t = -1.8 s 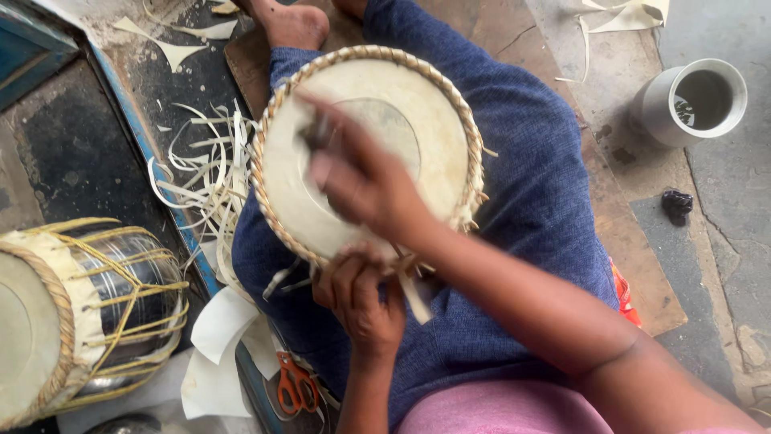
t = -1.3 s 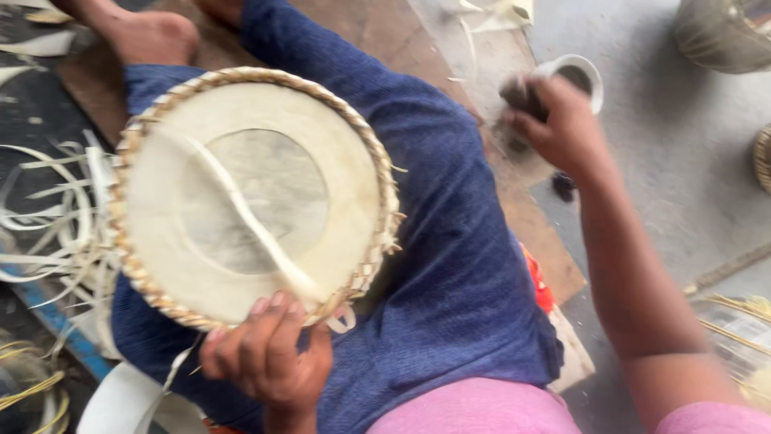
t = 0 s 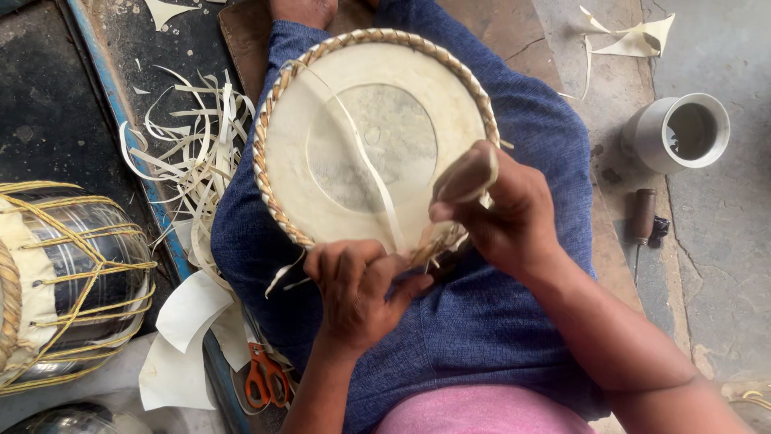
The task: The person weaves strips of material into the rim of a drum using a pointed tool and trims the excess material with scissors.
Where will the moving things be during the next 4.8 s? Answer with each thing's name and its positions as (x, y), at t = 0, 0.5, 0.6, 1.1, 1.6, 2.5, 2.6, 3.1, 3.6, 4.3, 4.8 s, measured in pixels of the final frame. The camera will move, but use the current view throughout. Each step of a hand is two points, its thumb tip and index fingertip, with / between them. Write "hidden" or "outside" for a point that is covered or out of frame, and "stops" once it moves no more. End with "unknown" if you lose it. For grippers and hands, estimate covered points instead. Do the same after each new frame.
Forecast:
wooden-handled awl: (643, 223) (643, 223) (643, 223) (643, 223) (655, 201) (517, 255) (510, 254) (550, 247) (511, 235) (652, 302) (652, 329)
drum with braided rim: (376, 151) (381, 140) (381, 139) (374, 159) (391, 144) (377, 152) (371, 154) (367, 151) (376, 154) stops
short cream hide strip: (482, 183) (483, 225) (490, 237) (444, 176) (452, 166) stops
left hand: (433, 279)/(406, 259) (431, 285)/(404, 261) (432, 285)/(406, 262) (424, 268)/(401, 264) (413, 273)/(392, 252) (437, 273)/(423, 257) (432, 275)/(418, 258) (420, 271)/(406, 249) (412, 270)/(409, 253) (419, 267)/(408, 264) (416, 267)/(409, 266)
right hand: (431, 209)/(449, 197) (419, 264)/(414, 238) (415, 258)/(416, 236) (429, 192)/(437, 190) (636, 202)/(672, 188) (530, 265)/(473, 233) (519, 267)/(467, 236) (569, 206)/(552, 207) (436, 206)/(447, 184) (687, 333)/(606, 292) (643, 349)/(563, 305)

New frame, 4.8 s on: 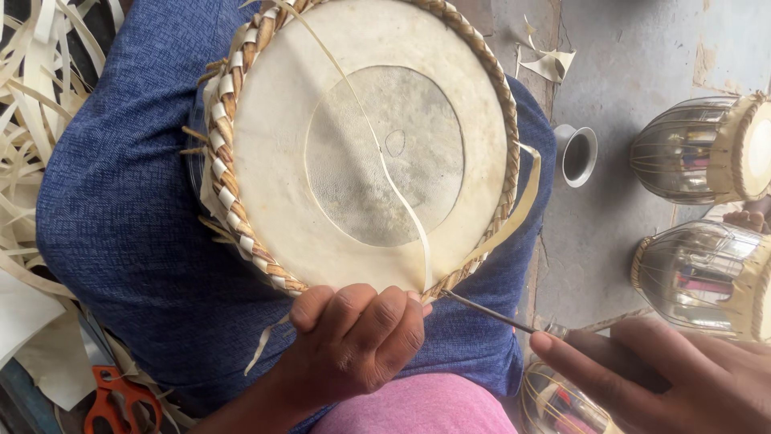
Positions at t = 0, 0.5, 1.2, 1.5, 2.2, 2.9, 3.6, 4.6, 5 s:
wooden-handled awl: (584, 346) (560, 344) (540, 343) (549, 351) (528, 349) (544, 337) (502, 358) (518, 341) (506, 354)
drum with braided rim: (365, 147) (367, 146) (369, 143) (363, 139) (359, 136) (368, 135) (357, 133) (350, 125) (362, 128)
left hand: (415, 306)/(412, 308) (426, 307)/(411, 306) (425, 312)/(414, 304) (426, 308)/(410, 301) (424, 307)/(407, 298) (421, 305)/(410, 293) (414, 308)/(399, 294) stops
right hand: (603, 379)/(549, 342) (578, 398)/(533, 347) (568, 406)/(522, 332) (564, 403)/(524, 343) (544, 400)/(511, 338) (565, 382)/(511, 323) (501, 409)/(481, 346) (525, 392)/(500, 336) (513, 399)/(497, 345)

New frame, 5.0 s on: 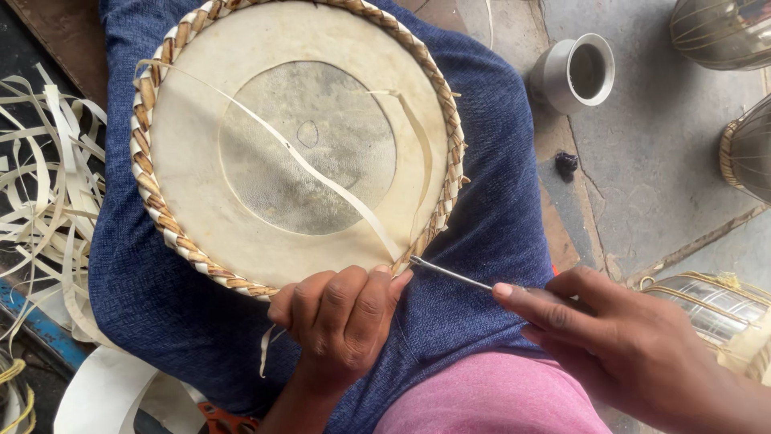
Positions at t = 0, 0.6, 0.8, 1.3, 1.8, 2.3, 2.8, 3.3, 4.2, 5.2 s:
wooden-handled awl: (530, 299) (538, 288) (528, 312) (565, 287) (529, 221) (468, 212) (620, 240) (601, 252) (378, 183) (561, 209)
drum with braided rim: (299, 145) (297, 146) (300, 146) (301, 145) (314, 155) (330, 158) (319, 158) (326, 166) (323, 161) (318, 153)
left hand: (409, 277)/(387, 272) (411, 279)/(388, 272) (409, 278)/(387, 273) (416, 274)/(394, 273) (415, 276)/(400, 279) (424, 280)/(403, 278) (411, 280)/(396, 279) (411, 275)/(396, 281) (427, 282)/(400, 285) (417, 277)/(398, 277)
right hand: (540, 341)/(503, 293) (545, 338)/(510, 290) (531, 341)/(498, 285) (593, 315)/(545, 269) (568, 257)/(598, 153) (524, 248)/(523, 149) (670, 256)/(602, 240) (652, 292)/(589, 260) (270, 99)/(265, 109) (617, 238)/(539, 226)

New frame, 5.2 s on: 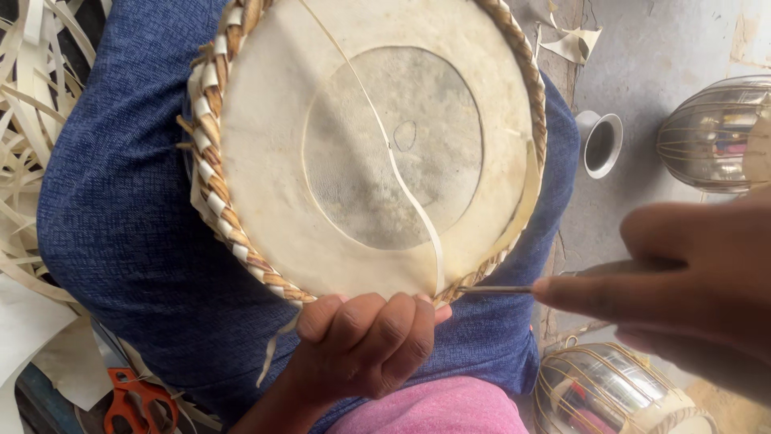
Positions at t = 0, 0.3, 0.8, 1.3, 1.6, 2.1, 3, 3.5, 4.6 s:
wooden-handled awl: (584, 280) (606, 312) (577, 316) (542, 343) (540, 349) (517, 369) (516, 350) (510, 368) (501, 337)
drum with braided rim: (373, 145) (370, 143) (363, 140) (362, 137) (350, 132) (345, 133) (347, 129) (351, 132) (346, 125)
left hand: (438, 310)/(422, 305) (443, 306)/(424, 299) (448, 309)/(420, 297) (485, 359)/(400, 304) (487, 344)/(393, 307) (480, 331)/(395, 303) (476, 327)/(391, 308) (477, 327)/(395, 299) (467, 307)/(402, 302)
right hand: (631, 325)/(557, 288) (628, 348)/(584, 323) (607, 358)/(556, 329) (569, 387)/(527, 322) (548, 400)/(523, 342) (529, 407)/(505, 343) (526, 403)/(505, 345) (515, 392)/(494, 333) (488, 377)/(482, 325)

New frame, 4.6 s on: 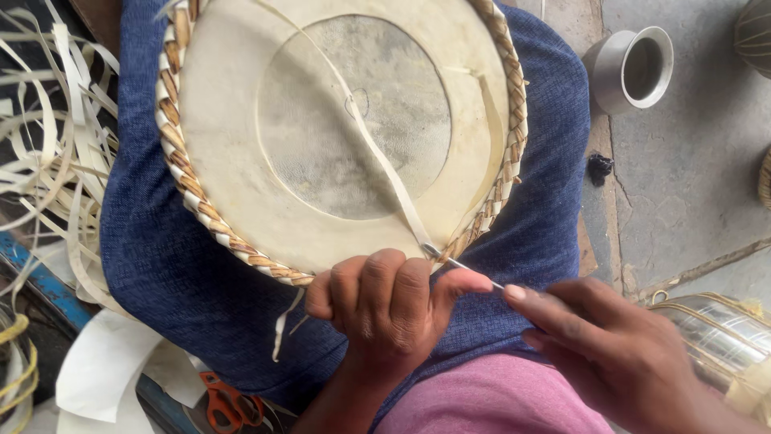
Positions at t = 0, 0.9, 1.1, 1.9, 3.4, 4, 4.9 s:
wooden-handled awl: (536, 304) (467, 306) (468, 316) (532, 375) (469, 311) (467, 312) (537, 322)
drum with braided rim: (342, 121) (359, 120) (359, 120) (359, 120) (359, 120) (359, 120) (341, 120)
long cream hide strip: (371, 145) (371, 145) (427, 206) (475, 249) (363, 173) (364, 174) (437, 249)
left hand: (489, 275)/(422, 278) (447, 242)/(404, 215) (445, 215)/(430, 202) (522, 353)/(497, 327) (390, 280)/(375, 298) (392, 279)/(379, 295) (436, 272)/(422, 273)
right hand: (529, 346)/(512, 293) (488, 331)/(451, 278) (492, 340)/(442, 291) (549, 326)/(519, 330) (474, 349)/(438, 280) (474, 350)/(437, 281) (543, 353)/(528, 309)

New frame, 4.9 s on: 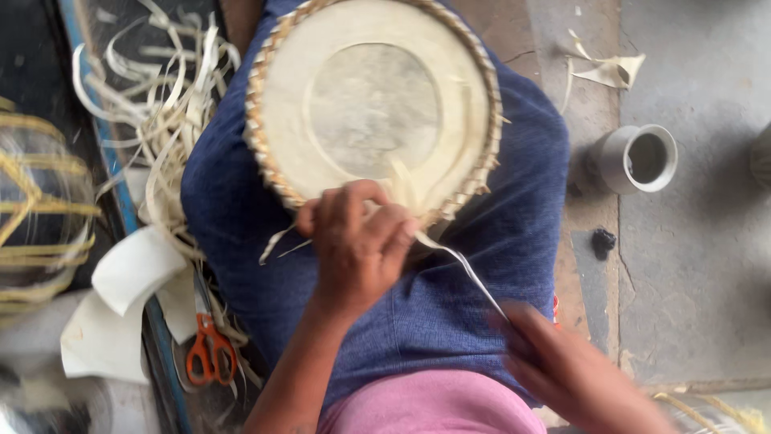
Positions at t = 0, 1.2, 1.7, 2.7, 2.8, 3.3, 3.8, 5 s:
wooden-handled awl: (506, 323) hidden hidden hidden hidden hidden (660, 185) (542, 267)
drum with braided rim: (375, 111) (386, 115) (389, 119) (384, 125) (382, 123) (376, 123) (379, 122) (383, 128)
long cream hide strip: (431, 242) (413, 248) (469, 297) (472, 285) (501, 301) (465, 293) stops
left hand: (413, 218)/(404, 219) (404, 231)/(404, 225) (407, 248)/(399, 217) (407, 250)/(401, 231) (404, 249)/(399, 229) (408, 242)/(399, 233) (412, 237)/(404, 229) (433, 223)/(407, 224)
right hand: (508, 353)/(500, 310) (441, 264)/(435, 286) (461, 283)/(453, 253) (531, 295)/(506, 313) (593, 270)/(560, 271) (547, 278)/(554, 272) (619, 218)/(640, 189) (597, 265)/(613, 253)

